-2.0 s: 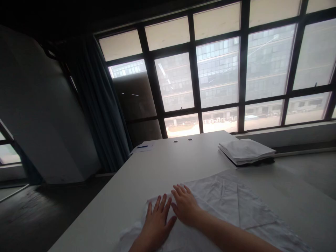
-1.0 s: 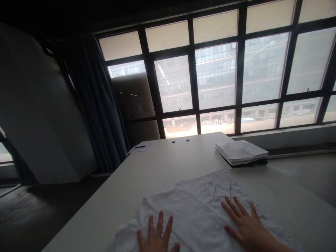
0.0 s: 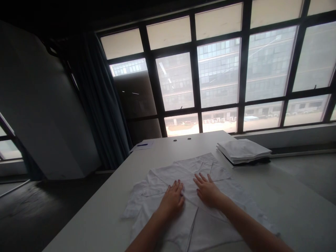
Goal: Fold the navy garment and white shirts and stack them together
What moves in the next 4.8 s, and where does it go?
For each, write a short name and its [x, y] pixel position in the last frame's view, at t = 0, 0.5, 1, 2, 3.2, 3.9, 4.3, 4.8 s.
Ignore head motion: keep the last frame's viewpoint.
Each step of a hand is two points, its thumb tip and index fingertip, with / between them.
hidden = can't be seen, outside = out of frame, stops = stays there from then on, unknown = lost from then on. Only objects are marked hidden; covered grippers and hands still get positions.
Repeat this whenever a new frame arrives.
white shirt: [192, 200] [192, 200] [192, 200] [189, 192] stops
left hand: [182, 200]/[182, 184] [159, 213]/[158, 197] outside/[164, 230] [142, 213]/[144, 219] [139, 208]/[140, 218] [138, 218]/[136, 222] [165, 196]/[164, 200] [182, 192]/[181, 196]
right hand: [198, 192]/[193, 180] [214, 204]/[208, 189] [230, 215]/[227, 216] [248, 192]/[247, 195] [246, 191]/[248, 196] [246, 192]/[248, 196] [247, 190]/[246, 188] [247, 192]/[246, 193]

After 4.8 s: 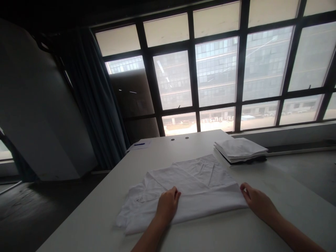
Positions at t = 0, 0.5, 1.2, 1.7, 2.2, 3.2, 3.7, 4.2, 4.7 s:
white shirt: [185, 193] [185, 193] [185, 193] [185, 193] [185, 193] [183, 192] [189, 211] [195, 223] [194, 221]
left hand: [179, 192]/[178, 196] [179, 190]/[177, 196] [175, 191]/[175, 192] [205, 218]/[206, 201] [173, 216]/[173, 195] unknown
right hand: [243, 190]/[242, 191] [239, 189]/[237, 177] [234, 197]/[230, 184] [216, 216]/[208, 199] [228, 204]/[224, 189] [223, 196]/[218, 182] [246, 218]/[237, 200] [233, 186]/[232, 188] [221, 187]/[219, 179]

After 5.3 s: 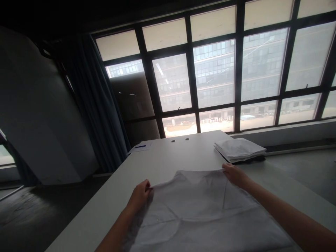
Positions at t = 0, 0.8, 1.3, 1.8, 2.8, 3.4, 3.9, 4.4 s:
white shirt: [195, 216] [200, 220] [200, 220] [200, 222] [197, 220] stops
left hand: [149, 189]/[150, 189] [187, 215]/[190, 207] [183, 209]/[187, 209] [182, 209]/[184, 197] [184, 209]/[183, 193] [184, 208]/[183, 193] [184, 207]/[183, 194] [144, 200]/[147, 194]
right hand: [225, 171]/[222, 172] [249, 200]/[243, 198] [247, 196]/[246, 199] [248, 195]/[248, 199] [207, 201]/[205, 186] [236, 180]/[239, 184] [213, 195]/[211, 184] unknown

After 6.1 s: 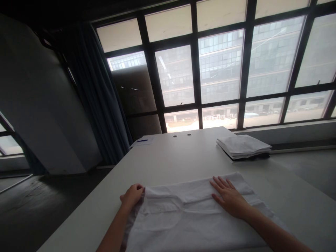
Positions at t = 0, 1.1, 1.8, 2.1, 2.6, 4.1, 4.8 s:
left hand: [141, 186]/[140, 190] [162, 190]/[166, 186] [162, 191]/[160, 182] [203, 221]/[197, 192] [192, 213]/[187, 193] [210, 233]/[208, 203] [152, 217]/[151, 199]

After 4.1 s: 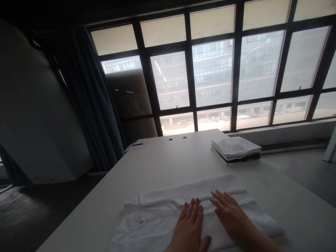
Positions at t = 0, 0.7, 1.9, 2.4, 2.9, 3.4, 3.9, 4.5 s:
white shirt: [193, 216] [193, 216] [194, 215] [195, 215] [213, 211] stops
left hand: [206, 236]/[203, 205] [147, 224]/[146, 205] [130, 220]/[126, 226] [128, 213]/[130, 213] [174, 183]/[175, 183] [175, 181]/[177, 181] [170, 182]/[170, 186] [170, 184]/[168, 186]
right hand: [219, 209]/[211, 199] [239, 200]/[234, 188] [171, 228]/[172, 198] [172, 228]/[171, 199] [185, 184]/[183, 182] [194, 181]/[195, 181] [184, 181]/[184, 181] [190, 180]/[191, 181]

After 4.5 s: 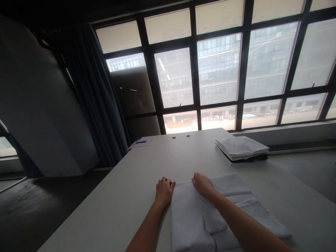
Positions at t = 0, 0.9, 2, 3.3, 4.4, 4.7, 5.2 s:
white shirt: [219, 213] [219, 213] [219, 214] [216, 208] [209, 200] stops
left hand: [174, 182]/[172, 184] [188, 241]/[185, 236] outside/[193, 243] [175, 234]/[182, 214] [212, 207]/[206, 187] [218, 214]/[209, 190] [217, 210]/[207, 189]
right hand: [194, 179]/[195, 180] [200, 240]/[194, 232] outside [206, 245]/[196, 213] [230, 180]/[236, 180] [227, 180]/[228, 179] [229, 175]/[228, 179]

